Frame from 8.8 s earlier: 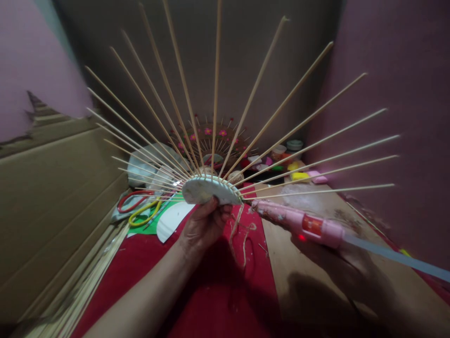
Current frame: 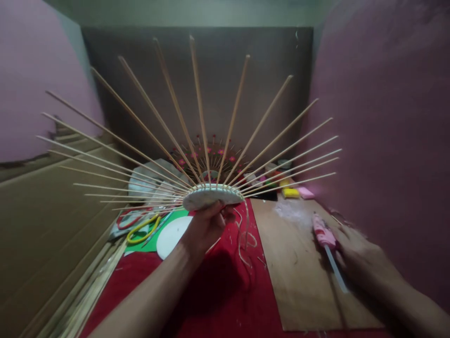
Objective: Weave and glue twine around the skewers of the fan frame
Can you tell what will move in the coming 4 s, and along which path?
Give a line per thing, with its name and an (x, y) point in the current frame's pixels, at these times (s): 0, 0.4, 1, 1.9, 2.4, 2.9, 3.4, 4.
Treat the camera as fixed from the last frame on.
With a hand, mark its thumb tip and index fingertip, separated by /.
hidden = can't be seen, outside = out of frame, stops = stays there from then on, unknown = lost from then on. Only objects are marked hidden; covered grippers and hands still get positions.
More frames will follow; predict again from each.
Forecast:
skewer fan frame with white base: (213, 192) (210, 194) (215, 204) (219, 203) (221, 204) (218, 204) stops
pink hot glue gun: (323, 235) (320, 245) (338, 251) stops
strand of jute twine: (243, 235) (238, 231) (245, 237) (249, 241) stops
left hand: (223, 203)/(221, 208) (221, 205)/(221, 201) (228, 211)/(227, 205) (232, 211)/(227, 206) (236, 214)/(230, 204) (238, 213)/(234, 209) stops
right hand: (332, 241)/(320, 224) (307, 235)/(301, 224) (246, 212)/(251, 211) (253, 217)/(251, 215) (254, 220)/(251, 217) (254, 220)/(249, 221) (256, 223)/(250, 222) (257, 222)/(252, 227)

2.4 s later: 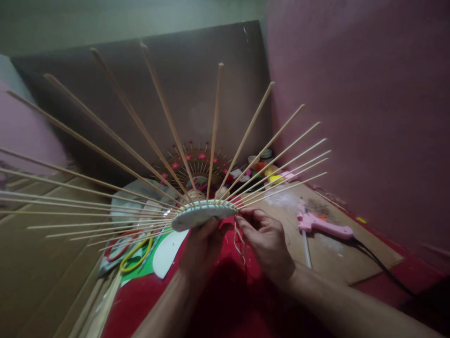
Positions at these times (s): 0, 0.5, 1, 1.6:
right hand: (237, 217)/(235, 215) (237, 217)/(234, 219) (240, 219)/(235, 220) (240, 218)/(238, 224)

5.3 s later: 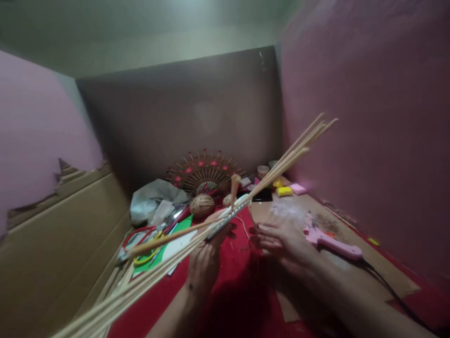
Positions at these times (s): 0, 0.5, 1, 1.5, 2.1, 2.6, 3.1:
skewer fan frame with white base: (226, 216) (220, 214) (213, 213) (214, 214) (216, 216) stops
pink hot glue gun: (326, 239) (313, 234) (296, 226) (265, 211) (269, 212) (272, 209) (273, 208)
strand of jute twine: (245, 231) (243, 239) (241, 248) (241, 245) stops
right hand: (263, 224)/(260, 223) (323, 240)/(313, 219) unknown

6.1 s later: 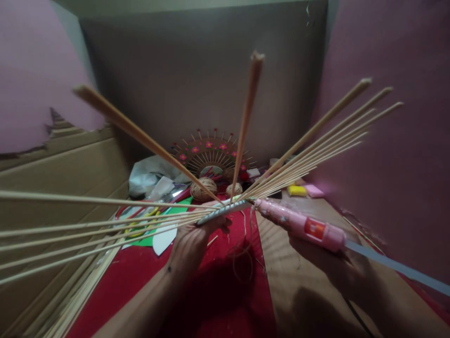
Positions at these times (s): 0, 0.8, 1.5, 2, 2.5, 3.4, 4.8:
pink hot glue gun: hidden (303, 228) (305, 232) (302, 234) (302, 234) (299, 235) (296, 239)
left hand: (219, 217)/(227, 222) (220, 221)/(230, 222) (221, 217)/(230, 221) (223, 219)/(229, 215) (222, 220)/(232, 220) (224, 222)/(235, 229) (222, 221)/(232, 220)

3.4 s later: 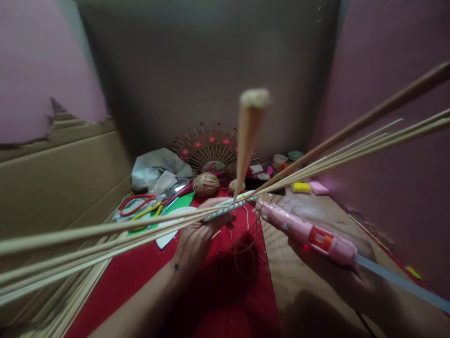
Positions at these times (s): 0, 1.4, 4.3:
pink hot glue gun: (308, 233) (304, 237) (305, 253)
left hand: (228, 217)/(239, 225) (225, 216)/(236, 216) (227, 219)/(235, 207)
right hand: (295, 223)/(267, 213) (294, 249)/(281, 227) (251, 220)/(238, 227)

